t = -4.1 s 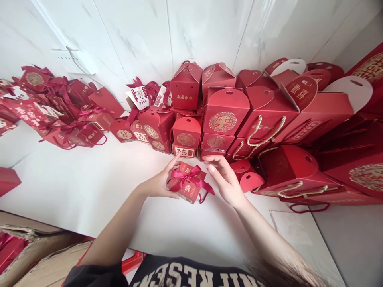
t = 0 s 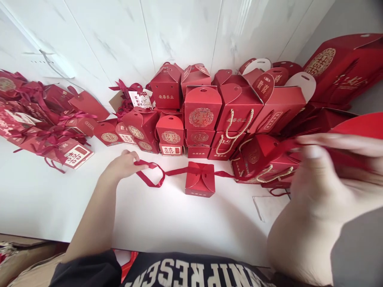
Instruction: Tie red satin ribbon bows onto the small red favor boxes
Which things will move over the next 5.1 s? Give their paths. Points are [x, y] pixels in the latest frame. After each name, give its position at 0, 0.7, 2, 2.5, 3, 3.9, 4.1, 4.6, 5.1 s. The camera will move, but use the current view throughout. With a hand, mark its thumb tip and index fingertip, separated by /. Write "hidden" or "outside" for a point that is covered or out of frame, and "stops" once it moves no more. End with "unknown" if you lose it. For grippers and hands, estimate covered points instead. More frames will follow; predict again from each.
red satin ribbon: [223, 174] [219, 152] [213, 171] [272, 215] [251, 198] [231, 211] [231, 211] [211, 174] [202, 178]
left hand: [149, 164]/[140, 162] [211, 163]/[217, 155] [194, 213]/[206, 219] [184, 261]/[160, 260] [191, 182]/[192, 184] [203, 179]/[207, 173] [202, 176]/[205, 177] [188, 168]/[195, 167] [193, 185]/[195, 163]
right hand: [294, 152]/[303, 136] [224, 148]/[232, 134] [232, 128]/[218, 134] unknown

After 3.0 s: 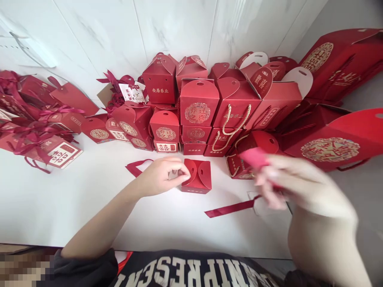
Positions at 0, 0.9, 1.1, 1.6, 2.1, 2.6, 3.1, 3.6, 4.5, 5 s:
red satin ribbon: [248, 195] [228, 208] [227, 208] [208, 171] [199, 176] [189, 169] [187, 160] [184, 163] [195, 169] [201, 174]
left hand: [187, 180]/[188, 182] [199, 177]/[203, 171] [199, 173]/[202, 175] [184, 167]/[191, 165] [189, 183]/[191, 161] [181, 171]/[184, 169] [176, 165]/[177, 177] [178, 165]/[179, 175] [143, 157]/[141, 160] [163, 164]/[173, 167]
right hand: [274, 173]/[262, 188] [211, 174]/[218, 190] [208, 174]/[216, 189] [207, 167]/[202, 164] [207, 171]/[198, 169] [191, 168]/[189, 157] [187, 163]/[192, 169] [184, 166]/[190, 174] [208, 160]/[203, 156] [212, 175]/[212, 185]

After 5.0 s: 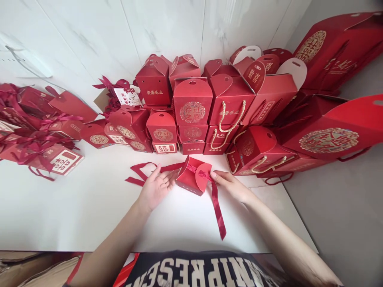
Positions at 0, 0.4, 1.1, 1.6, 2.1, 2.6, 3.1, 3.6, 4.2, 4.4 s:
small red favor box with petal flaps: [193, 175] [191, 173] [191, 175] [191, 175] [196, 184] [195, 186] [197, 185] [200, 173] [199, 183] [199, 183]
red satin ribbon: [200, 173] [195, 168] [190, 166] [185, 149] [206, 130] [208, 127] [217, 127] [206, 139] [203, 143] [208, 141]
left hand: [162, 165]/[172, 168] [175, 156]/[179, 159] [156, 148]/[165, 155] [184, 123]/[193, 115] [210, 131]/[194, 154] [220, 124]/[227, 140] [225, 138]/[230, 145] [202, 175]/[196, 150] [206, 185]/[205, 169] [206, 181]/[206, 179]
right hand: [212, 173]/[212, 183] [203, 168]/[209, 175] [206, 158]/[206, 158] [209, 150]/[203, 146] [214, 113]/[212, 123] [208, 108]/[210, 89] [222, 118]/[219, 133] [217, 109]/[219, 126] [209, 111]/[215, 127] [215, 109]/[220, 122]

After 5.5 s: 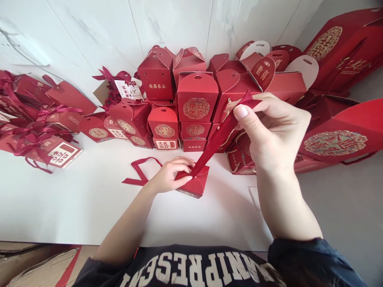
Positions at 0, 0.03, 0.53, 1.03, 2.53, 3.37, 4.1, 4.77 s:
red satin ribbon: [217, 140] [216, 140] [213, 139] [213, 137] [210, 140] [204, 138] [211, 138] hidden
left hand: [192, 179]/[193, 179] [192, 179]/[193, 179] [197, 182]/[193, 180] [194, 172]/[193, 174] [192, 176]/[191, 177] [189, 174]/[193, 177] [199, 178]/[199, 177] unknown
right hand: [235, 109]/[236, 124] [235, 108]/[236, 124] [228, 107]/[230, 122] [224, 108]/[235, 130] [236, 108]/[236, 126] [216, 107]/[220, 122] [227, 107]/[229, 128] [196, 151]/[189, 148]

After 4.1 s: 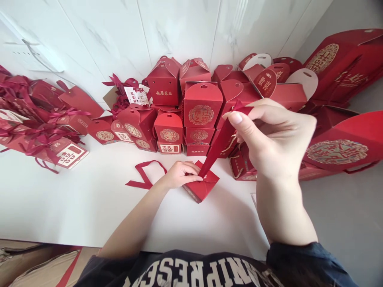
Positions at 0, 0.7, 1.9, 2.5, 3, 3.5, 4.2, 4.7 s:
small red favor box with petal flaps: [200, 183] hidden [195, 186] [196, 195] [195, 199] [195, 195] [198, 195] [198, 196]
red satin ribbon: [218, 143] hidden [200, 184] [196, 198] [189, 196] [203, 189] [202, 193] [182, 182]
right hand: [234, 116]/[236, 135] [201, 155]/[194, 152] [216, 194]/[219, 196] outside/[233, 275] [194, 189]/[192, 190] [207, 195]/[215, 204] [197, 190]/[204, 200] [190, 168]/[187, 174]

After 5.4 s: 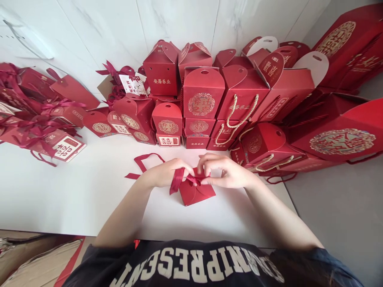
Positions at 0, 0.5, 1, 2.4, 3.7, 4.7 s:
small red favor box with petal flaps: [197, 187] [196, 183] [200, 183] [195, 178] [195, 177] [195, 181]
red satin ribbon: [190, 179] [187, 181] [196, 191] [194, 183] stops
left hand: [190, 179]/[188, 187] [188, 180]/[196, 185] [194, 181]/[195, 184] [188, 174]/[193, 176] stops
right hand: [202, 184]/[210, 183] [207, 193]/[200, 196] [204, 175]/[197, 175] [206, 170]/[200, 167] [201, 169]/[199, 161] [202, 166]/[207, 168]

